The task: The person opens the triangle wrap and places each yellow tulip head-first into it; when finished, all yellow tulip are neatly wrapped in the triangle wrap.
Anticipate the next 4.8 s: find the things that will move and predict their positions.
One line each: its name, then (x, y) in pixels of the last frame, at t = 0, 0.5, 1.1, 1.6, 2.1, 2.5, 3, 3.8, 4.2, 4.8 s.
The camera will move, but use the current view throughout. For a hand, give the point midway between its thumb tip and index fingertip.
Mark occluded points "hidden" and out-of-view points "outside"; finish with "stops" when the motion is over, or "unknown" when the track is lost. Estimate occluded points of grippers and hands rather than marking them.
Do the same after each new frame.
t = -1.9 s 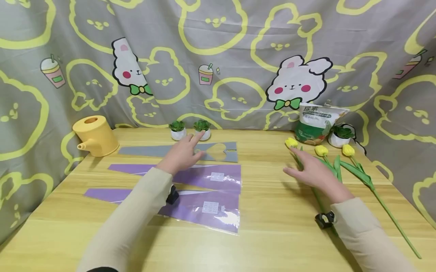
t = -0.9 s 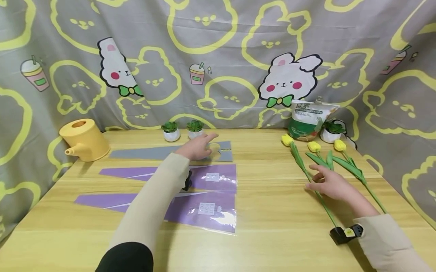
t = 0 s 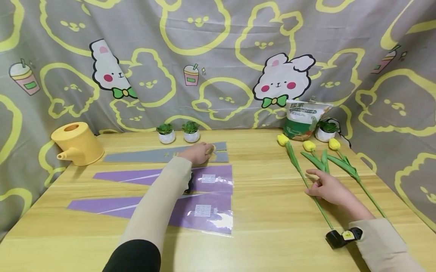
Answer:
yellow tulip: (303, 178) (299, 173) (298, 173) (294, 167) (286, 148) (288, 136) (285, 125) (275, 136) (259, 143) (249, 147)
left hand: (213, 151) (208, 153) (207, 152) (206, 152) stops
right hand: (307, 182) (305, 185) (306, 185) (307, 177) (295, 161) (288, 150) (274, 141) (258, 140) (247, 145) (236, 149)

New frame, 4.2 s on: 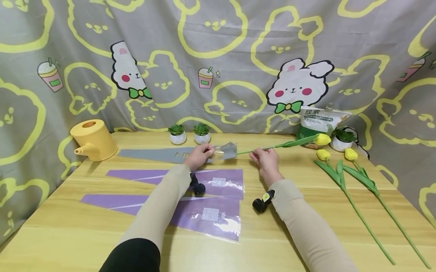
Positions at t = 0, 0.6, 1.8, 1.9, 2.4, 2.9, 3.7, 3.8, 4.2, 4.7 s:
yellow tulip: (271, 148) (260, 151) (245, 153) (243, 155) stops
right hand: (258, 150) (247, 153) (237, 158) (238, 159) (250, 147) (260, 141) (256, 154) stops

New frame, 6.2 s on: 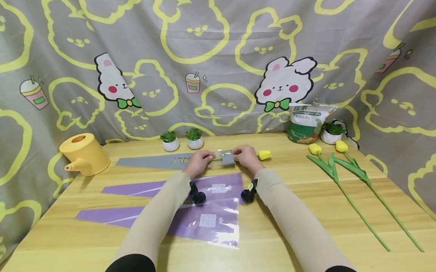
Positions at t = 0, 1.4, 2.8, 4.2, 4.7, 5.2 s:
yellow tulip: (221, 159) (220, 160) (214, 159) (211, 160) stops
right hand: (233, 156) (252, 160) (236, 156) stops

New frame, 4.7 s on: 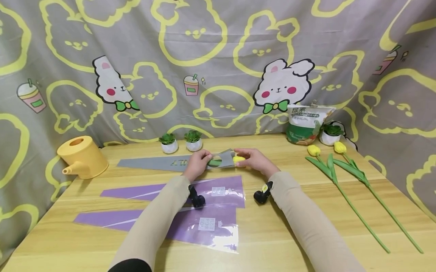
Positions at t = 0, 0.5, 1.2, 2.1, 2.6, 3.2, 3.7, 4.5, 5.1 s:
yellow tulip: (209, 163) (208, 161) (188, 161) (184, 162) (182, 162) stops
purple triangle wrap: (200, 190) (200, 190) (200, 190) (200, 190) (200, 190) (200, 190) (200, 190) (200, 190) (167, 193)
left hand: (211, 157) (212, 156) (216, 155) (213, 155) (212, 154) (221, 156) (221, 183) (220, 192) (219, 191)
right hand: (235, 157) (236, 155) (235, 161) (232, 156) (277, 152) (342, 177) (348, 195) (345, 199) (342, 182)

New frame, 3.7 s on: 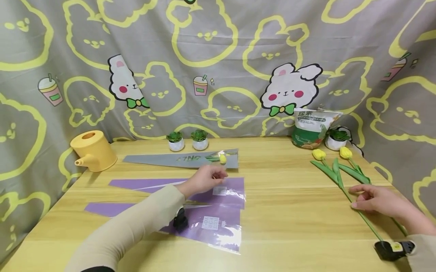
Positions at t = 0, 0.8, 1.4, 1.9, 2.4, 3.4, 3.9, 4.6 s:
yellow tulip: (345, 193) (343, 196) (345, 182) (334, 162) (320, 157) (283, 171) (265, 175) (250, 178)
left hand: (226, 181) (225, 190) (224, 189) (224, 187) (223, 184) stops
right hand: (353, 199) (350, 203) (347, 186) (336, 170) (311, 167) (274, 176) (253, 179) (239, 182)

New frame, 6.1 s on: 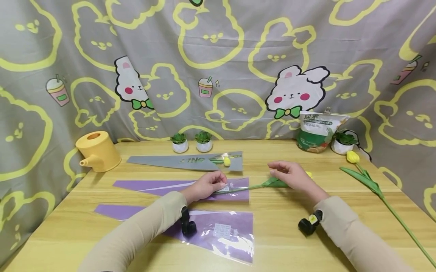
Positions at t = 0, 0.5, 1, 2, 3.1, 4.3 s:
yellow tulip: (249, 188) (250, 188) (249, 192) (240, 188) (233, 188) (232, 188)
right hand: (270, 169) (272, 185) (278, 187) (265, 187) (247, 187) (268, 193)

